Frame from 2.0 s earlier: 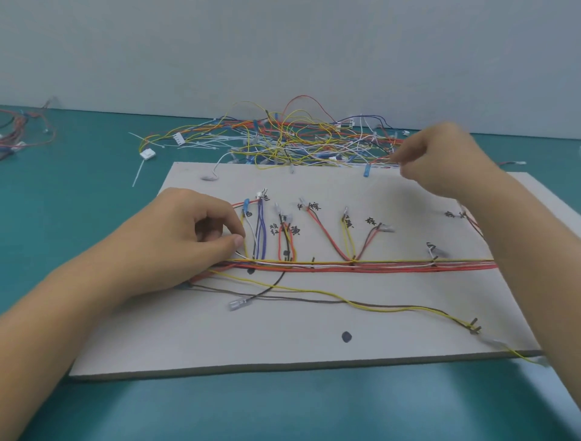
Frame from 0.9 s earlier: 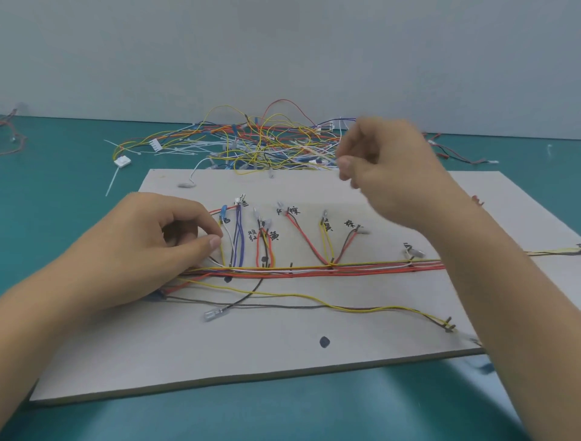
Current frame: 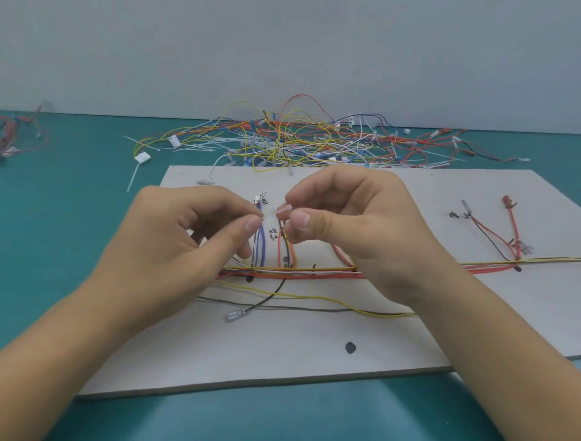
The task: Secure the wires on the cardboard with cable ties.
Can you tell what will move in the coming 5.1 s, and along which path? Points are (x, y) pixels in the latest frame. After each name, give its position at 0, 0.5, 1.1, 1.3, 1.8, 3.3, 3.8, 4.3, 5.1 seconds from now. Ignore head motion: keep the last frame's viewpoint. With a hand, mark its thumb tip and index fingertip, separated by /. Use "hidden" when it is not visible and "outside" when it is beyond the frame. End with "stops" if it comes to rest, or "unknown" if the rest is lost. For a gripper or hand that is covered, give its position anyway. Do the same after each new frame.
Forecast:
white cable tie: (275, 210) (286, 226) (285, 232) (285, 234) (296, 221) (303, 218) (309, 215) (304, 216) (310, 205)
left hand: (254, 221)/(261, 228) (275, 242)/(284, 243) (276, 250)/(284, 252) (280, 249)/(287, 251) (230, 269)/(234, 257) (247, 280)/(248, 261) (247, 279)/(243, 271) (248, 275)/(244, 258) (252, 282)/(245, 263)
right hand: (295, 222)/(293, 204) (302, 227)/(295, 208) (301, 226)/(295, 209) (300, 225)/(297, 209) (309, 210)/(307, 198) (317, 197)/(313, 190) (324, 193)/(318, 187) (320, 194)/(313, 189) (326, 189)/(326, 179)

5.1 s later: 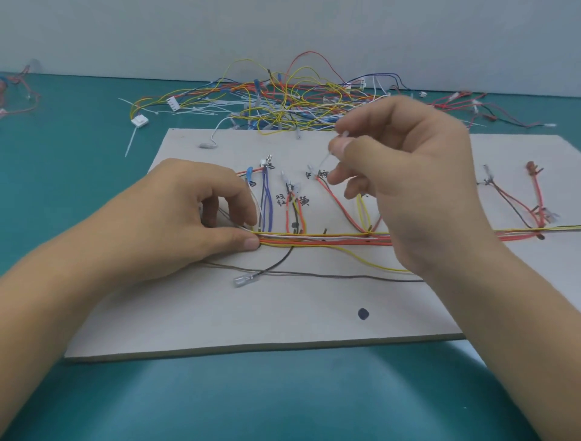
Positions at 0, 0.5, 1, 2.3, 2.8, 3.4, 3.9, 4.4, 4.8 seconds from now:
white cable tie: (322, 163) (310, 174) (277, 151) (271, 181) (266, 199) (267, 199) (273, 188) (262, 199) (260, 205)
left hand: (260, 247)/(252, 227) (246, 239)/(254, 227) (257, 242)/(247, 214) (261, 233)/(250, 229) (255, 240)/(246, 231) (256, 244)/(252, 237) (257, 233)/(250, 233) (254, 235)/(248, 235) (255, 238)/(252, 229)
right hand: (341, 146)/(341, 132) (325, 156)/(326, 145) (293, 124)/(280, 112) (285, 155)/(277, 146) (277, 169)/(266, 162) (282, 167)/(269, 159) (287, 157)/(273, 147) (276, 170)/(259, 159) (273, 174)/(257, 165)

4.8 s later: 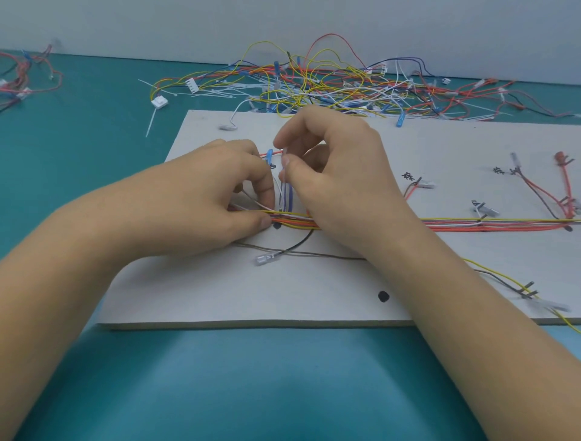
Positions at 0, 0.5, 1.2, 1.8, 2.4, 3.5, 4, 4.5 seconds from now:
white cable tie: (281, 186) (281, 199) (281, 205) (281, 201) (278, 209) hidden (287, 191) (284, 203)
left hand: (277, 218)/(273, 210) (274, 226)/(272, 222) (283, 243)/(268, 228) (261, 230)/(257, 238) (281, 203)/(275, 203) (280, 216)/(294, 190) (279, 226)/(290, 218) (274, 219)/(277, 203)
right hand: (295, 155)/(280, 146) (293, 165)/(277, 158) (295, 168)/(278, 160) (292, 170)/(276, 162) (288, 185)/(271, 178) (299, 189)/(279, 184) (299, 181)/(282, 176) (295, 187)/(280, 183)

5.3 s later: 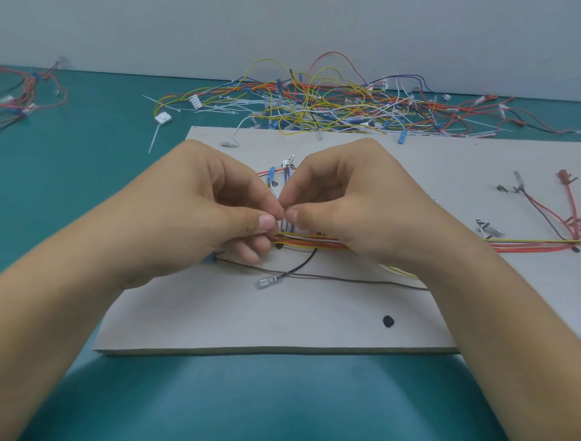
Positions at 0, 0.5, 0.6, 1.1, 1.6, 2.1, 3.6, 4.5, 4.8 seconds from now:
left hand: (268, 225)/(280, 224) (270, 220)/(276, 218) (270, 220)/(276, 217) (269, 220)/(277, 218) (278, 221)/(273, 212) (278, 221)/(268, 210) (276, 220)/(262, 207) (276, 222)/(266, 204) (287, 227)/(270, 206)

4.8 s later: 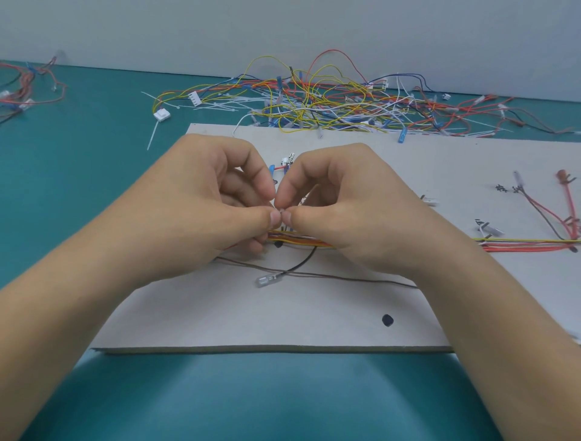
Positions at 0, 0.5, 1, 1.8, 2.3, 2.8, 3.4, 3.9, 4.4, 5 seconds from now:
left hand: (286, 225)/(270, 204) (278, 219)/(273, 205) (273, 215)/(266, 200) (271, 216)/(264, 203) (275, 217)/(268, 202) (275, 218)/(270, 207) (277, 225)/(270, 216) (280, 220)/(267, 208) (279, 209)/(273, 213) (277, 215)/(277, 220)
right hand: (283, 217)/(281, 213) (285, 212)/(282, 204) (292, 209)/(287, 206) (285, 215)/(283, 209) (284, 217)/(281, 211) (287, 220)/(287, 216) (286, 223)/(288, 220) (291, 212)/(283, 202) (290, 207)/(288, 200) (293, 197)/(296, 190)

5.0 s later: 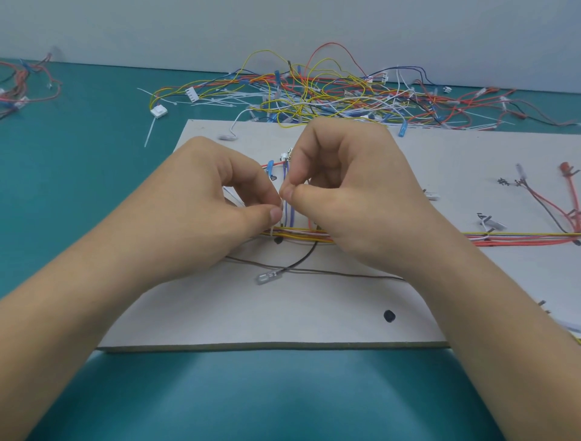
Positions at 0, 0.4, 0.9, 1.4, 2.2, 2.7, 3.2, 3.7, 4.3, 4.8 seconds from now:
left hand: (276, 211)/(276, 217) (277, 214)/(274, 222) (283, 214)/(280, 217) (286, 217)/(284, 211) (281, 223)/(279, 226) (281, 225)/(273, 232) (287, 224)/(284, 218) (286, 224)/(281, 225) (285, 227)/(287, 221) (286, 227)/(290, 219)
right hand: (293, 193)/(295, 185) (293, 188)/(300, 181) (283, 207)/(288, 209) (286, 198)/(287, 206) (283, 189)/(287, 195) (285, 183)/(286, 191) (283, 209)/(285, 213) (287, 201)/(287, 207) (281, 192)/(288, 199) (284, 193)/(292, 197)

